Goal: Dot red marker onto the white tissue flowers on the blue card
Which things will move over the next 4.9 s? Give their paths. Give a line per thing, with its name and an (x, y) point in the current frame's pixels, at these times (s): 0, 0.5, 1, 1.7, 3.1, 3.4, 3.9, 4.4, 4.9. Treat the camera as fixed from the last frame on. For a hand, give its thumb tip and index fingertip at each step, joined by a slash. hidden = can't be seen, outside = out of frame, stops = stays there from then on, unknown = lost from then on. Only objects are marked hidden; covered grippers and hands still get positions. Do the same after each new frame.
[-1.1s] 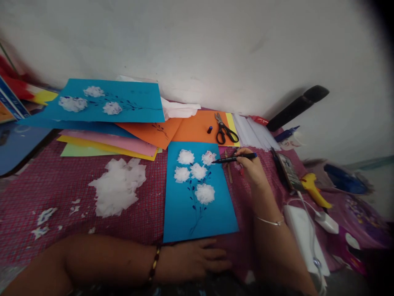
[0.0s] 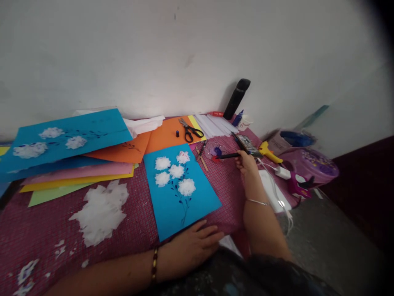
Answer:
black marker pen with blue end: (235, 155) (233, 155) (233, 155) (233, 155) (184, 153) (185, 158) (182, 158) stops
left hand: (212, 254)/(220, 246) (212, 254)/(217, 248) (212, 255)/(217, 248) (212, 254)/(216, 248) (211, 255)/(213, 253) stops
right hand: (238, 149)/(235, 151) (235, 149)/(237, 155) (235, 150)/(238, 155) (235, 149)/(239, 154) (188, 153)/(189, 152) (185, 159)/(185, 156) (182, 159)/(182, 157) (180, 158)/(180, 155) (181, 160)/(180, 155)

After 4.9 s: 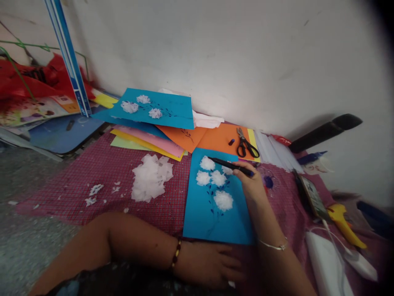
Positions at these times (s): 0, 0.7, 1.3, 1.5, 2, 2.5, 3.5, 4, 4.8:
black marker pen with blue end: (231, 166) (222, 172) (231, 171) (226, 173) (236, 167) (302, 192) (291, 196) (260, 170) (241, 174)
left hand: (226, 287)/(227, 285) (225, 285)/(224, 285) (225, 286)/(223, 283) (228, 288)/(228, 286) (201, 235)/(212, 223) (199, 178)/(197, 182) (199, 185)/(199, 186) (190, 182)/(195, 181) (189, 185)/(196, 190)
right hand: (232, 170)/(232, 164) (226, 178)/(219, 176) (230, 177)/(225, 173) (229, 175)/(228, 170) (244, 164)/(242, 166) (314, 191)/(311, 193) (301, 195)/(303, 200) (275, 173)/(274, 177) (246, 173)/(247, 171)

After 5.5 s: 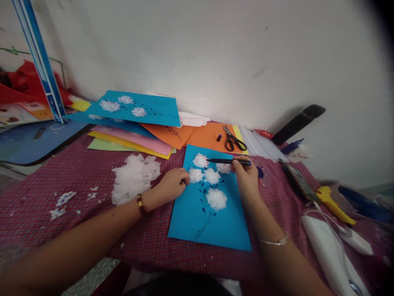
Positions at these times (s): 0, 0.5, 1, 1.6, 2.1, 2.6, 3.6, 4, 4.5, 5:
black marker pen with blue end: (230, 161) (225, 162) (228, 159) (229, 164) (220, 165) (217, 163) (227, 164) (231, 162) (228, 160) (225, 159)
right hand: (235, 160)/(237, 159) (230, 162)/(231, 160) (230, 160)/(232, 157) (234, 162)/(236, 160) (226, 165)/(227, 162) (220, 166)/(220, 161) (233, 162)/(233, 161) (236, 160)/(237, 160) (235, 159)/(235, 157) (226, 161)/(227, 157)

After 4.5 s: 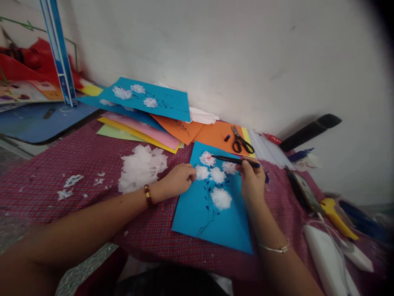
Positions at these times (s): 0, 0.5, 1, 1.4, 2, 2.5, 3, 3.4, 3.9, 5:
black marker pen with blue end: (236, 161) (234, 160) (253, 160) (299, 179) (292, 194) (290, 193) (291, 193) (282, 182) (240, 177) (231, 178)
left hand: (186, 180)/(192, 184) (187, 181)/(191, 186) (187, 182)/(192, 186) (188, 177)/(193, 181) (194, 177)/(194, 181) (193, 178)/(193, 181) (193, 178)/(194, 182) (191, 179)/(194, 183) stops
right hand: (244, 161)/(244, 159) (235, 161)/(236, 158) (262, 160)/(260, 159) (312, 179)/(313, 183) (300, 191)/(300, 197) (298, 192)/(299, 196) (301, 190)/(302, 197) (296, 179)/(292, 189) (246, 177)/(245, 174) (235, 180)/(235, 176)

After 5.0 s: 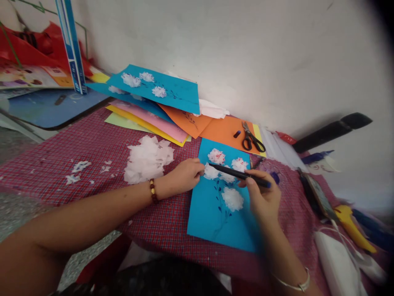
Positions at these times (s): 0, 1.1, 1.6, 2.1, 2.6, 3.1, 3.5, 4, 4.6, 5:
black marker pen with blue end: (240, 175) (244, 181) (236, 181) (242, 183) (251, 181) (253, 180) (251, 177) (245, 177) (251, 171) (246, 173)
right hand: (245, 177)/(245, 173) (252, 181)/(250, 178) (243, 183)/(242, 179) (249, 184)/(248, 180) (258, 182)/(257, 180) (258, 180)/(257, 178) (255, 178)/(255, 176) (252, 178)/(250, 175) (254, 174)/(256, 170) (249, 174)/(251, 172)

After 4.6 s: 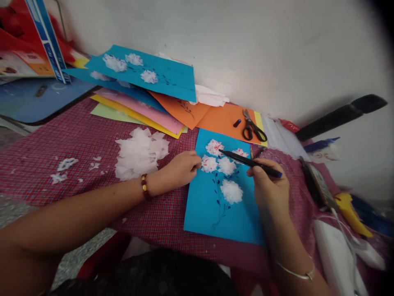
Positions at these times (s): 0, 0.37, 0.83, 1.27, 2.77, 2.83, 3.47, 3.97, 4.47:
black marker pen with blue end: (251, 163) (245, 165) (239, 162) (228, 151) (250, 158) (250, 158) (246, 166) (241, 169) (241, 166)
right hand: (254, 166)/(256, 162) (248, 166)/(251, 164) (245, 166)/(244, 159) (229, 150)/(227, 147) (251, 155)/(248, 153) (256, 156)/(253, 154) (256, 166)/(250, 162) (249, 170)/(247, 167) (248, 168)/(246, 164)

